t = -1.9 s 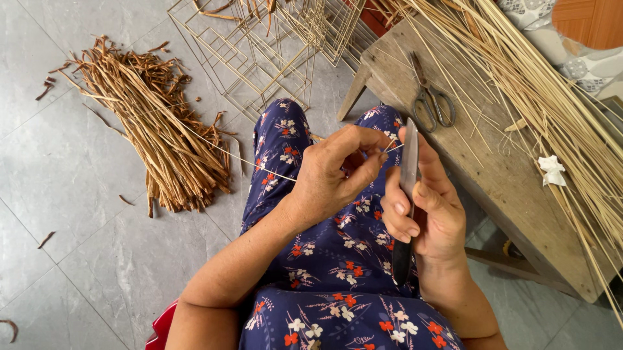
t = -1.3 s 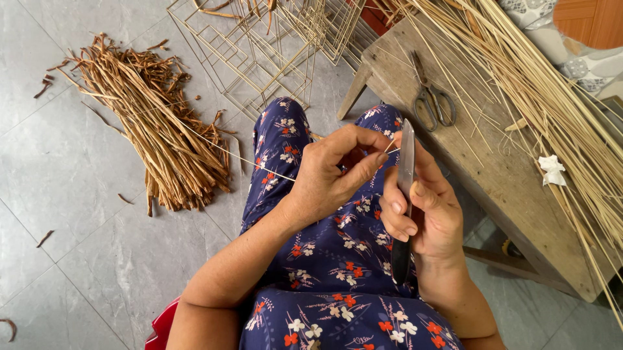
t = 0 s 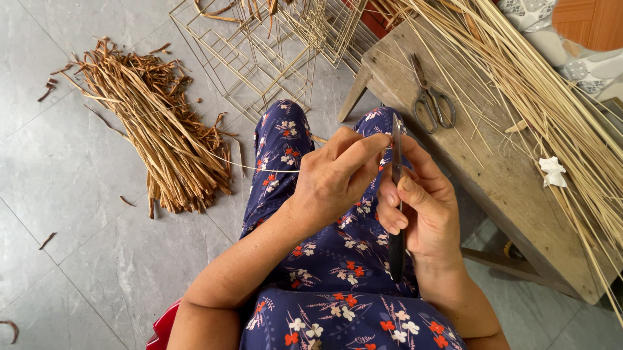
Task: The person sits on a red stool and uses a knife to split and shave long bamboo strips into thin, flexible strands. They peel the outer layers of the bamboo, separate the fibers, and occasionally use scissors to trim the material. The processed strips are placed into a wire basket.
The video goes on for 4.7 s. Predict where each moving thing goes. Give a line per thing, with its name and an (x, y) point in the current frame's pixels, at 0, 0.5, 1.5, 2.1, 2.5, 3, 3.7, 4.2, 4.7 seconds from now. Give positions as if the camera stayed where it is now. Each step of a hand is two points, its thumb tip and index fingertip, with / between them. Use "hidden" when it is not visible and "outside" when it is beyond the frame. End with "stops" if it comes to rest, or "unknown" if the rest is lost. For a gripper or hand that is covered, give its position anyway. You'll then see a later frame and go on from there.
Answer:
knife with black handle: (397, 194) (397, 201) (392, 201) (381, 207) (395, 194) (357, 205) (374, 192) (406, 169) (389, 167)
long thin bamboo strip: (277, 171) (277, 169) (274, 169) (267, 166) (241, 147) (232, 142) (232, 136) (358, 107) (373, 97)
left hand: (376, 151)/(383, 136) (374, 149)/(374, 142) (381, 133)/(378, 126) (396, 127)/(392, 112) (390, 125)/(390, 116) (438, 93)/(434, 71) (420, 82)/(417, 74) (399, 78)/(399, 45) (366, 114)/(364, 106)
right hand: (407, 182)/(398, 139) (412, 180)/(387, 141) (398, 182)/(389, 136) (378, 166)/(360, 139) (395, 159)/(379, 120) (343, 164)/(327, 144) (367, 149)/(351, 122) (409, 135)/(389, 95) (391, 137)/(379, 101)

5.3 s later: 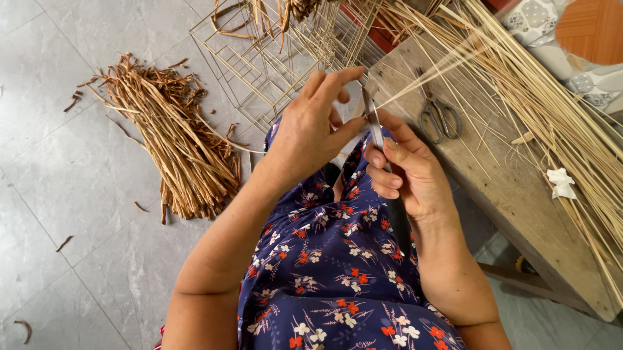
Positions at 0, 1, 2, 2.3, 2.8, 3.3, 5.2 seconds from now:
knife with black handle: (386, 170) (375, 165) (348, 177) (366, 160) (355, 168) (369, 161) (410, 179)
long thin bamboo strip: (375, 109) (372, 99) (323, 85) (344, 81) (342, 80) (350, 80) (379, 90)
left hand: (358, 124)/(359, 78) (365, 110)/(367, 89) (328, 0)/(322, 1) (338, 60)/(327, 45) (361, 38)/(356, 45) (343, 81)/(345, 72) unknown
right hand: (390, 141)/(376, 114) (369, 134)/(355, 115) (333, 140)/(319, 126) (351, 123)/(337, 107) (340, 133)/(326, 119) (355, 128)/(341, 113) (399, 145)/(387, 146)

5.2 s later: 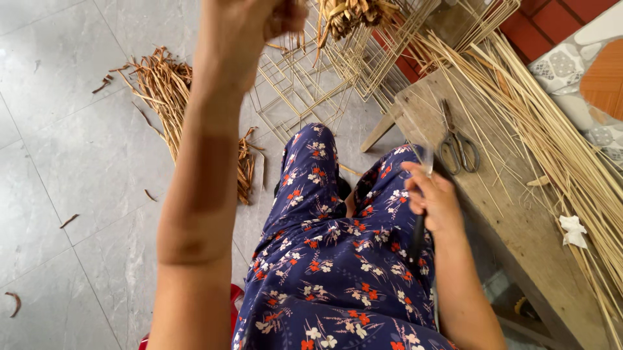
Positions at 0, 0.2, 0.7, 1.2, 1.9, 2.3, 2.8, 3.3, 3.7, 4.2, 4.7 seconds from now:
knife with black handle: (422, 206) (476, 197) (413, 242) (464, 276) (424, 231) (425, 221) (454, 212) (447, 223) (437, 259) (474, 294) hidden
long thin bamboo strip: (404, 117) (373, 162) (361, 171) (360, 182) (372, 151) (361, 136) (371, 130) (362, 128) (346, 151) (335, 130) (328, 107)
long thin bamboo strip: hidden hidden (350, 129) hidden hidden hidden (376, 122) (370, 146) (364, 167) (372, 176) (384, 170)
right hand: (416, 171)/(404, 170) (474, 176)/(464, 164) (396, 228)/(388, 214) (445, 269)/(435, 264) (408, 224)/(402, 220) (410, 214)/(405, 211) (441, 207)/(442, 209) (435, 219)/(437, 218) (422, 256)/(419, 252) (456, 290)/(453, 288) (538, 267)/(531, 267)

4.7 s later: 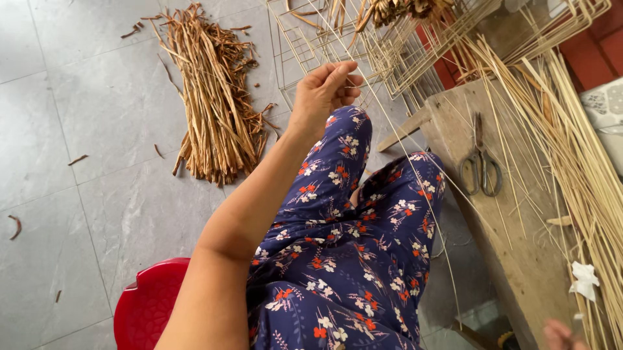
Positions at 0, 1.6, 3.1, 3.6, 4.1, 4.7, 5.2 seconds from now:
knife with black handle: hidden (455, 208) (479, 253) (551, 213) (467, 190) (460, 181) (484, 192)
long thin bamboo strip: (375, 95) (434, 172) hidden hidden (417, 79) (407, 143) (354, 143)
long thin bamboo strip: (417, 175) (409, 134) (441, 141) stops
left hand: (343, 67)/(354, 68) (431, 173)/(432, 172) unknown
right hand: (547, 307)/(538, 305) (430, 185)/(428, 186) (472, 229)/(466, 200) (506, 196)/(487, 189) (447, 183)/(443, 182) (444, 180)/(444, 178) (462, 177)/(468, 174)

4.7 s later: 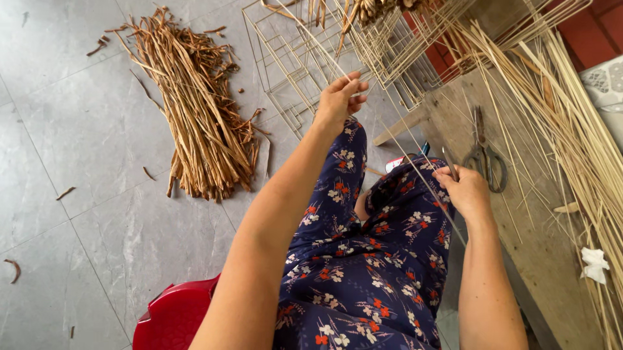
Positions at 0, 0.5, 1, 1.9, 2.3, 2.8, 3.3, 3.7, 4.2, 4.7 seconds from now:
knife with black handle: (454, 175) (479, 189) (387, 257) (441, 260) (446, 249) (420, 255) (449, 255) (427, 256) (497, 280) (493, 279)
long thin bamboo strip: (394, 141) (338, 155) (360, 228) (426, 221) (448, 216) (435, 226) (432, 234) (423, 236) (426, 247) (439, 246)
left hand: (354, 82)/(355, 75) (279, 125)/(283, 113) (211, 165)/(219, 155) (328, 232)/(342, 219) (379, 225)/(390, 220) (383, 234)/(392, 229) (354, 245)/(362, 241) (374, 255)/(383, 248) (324, 248)/(332, 245) (335, 248)/(341, 247)
right hand: (437, 176)/(437, 174) (455, 175)/(461, 170) (391, 262)/(367, 214) (445, 239)/(436, 218) (441, 236)/(437, 208) (409, 243)/(415, 222) (440, 241)/(443, 227) (421, 246)/(425, 228) (500, 255)/(503, 243) (497, 254)/(500, 241)

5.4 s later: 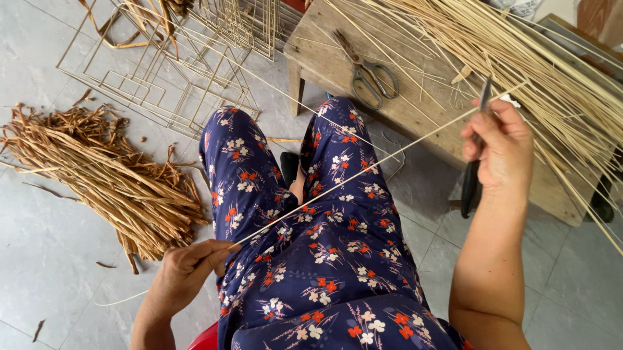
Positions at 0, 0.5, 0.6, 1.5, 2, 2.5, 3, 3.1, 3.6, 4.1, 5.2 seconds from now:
knife with black handle: (477, 146) (447, 182) (395, 197) (338, 202) (377, 175) (423, 157) (483, 142) (490, 141) (457, 162) (325, 201) (385, 172)
long thin bamboo strip: (336, 187) (272, 147) (289, 157) (340, 154) (339, 163) (344, 159) (321, 169) (318, 170) (242, 190) (294, 183) (292, 185)
left hand: (222, 253)/(233, 244) (237, 200)/(249, 190) (262, 190)/(273, 182) (298, 191)/(301, 183) (276, 209)/(283, 200) (241, 221)/(248, 213) (200, 230)/(205, 219) (196, 230)/(201, 219) (211, 215)/(220, 208) (269, 199)/(278, 199) (237, 219)/(248, 211)
right hand: (478, 115)/(480, 107) (446, 147)/(448, 114) (385, 183)/(378, 139) (323, 196)/(315, 174) (365, 160)/(359, 143) (418, 131)/(415, 115) (488, 110)/(489, 96) (497, 109)/(499, 95) (463, 127)/(462, 109) (312, 197)/(299, 174) (372, 153)/(366, 132)

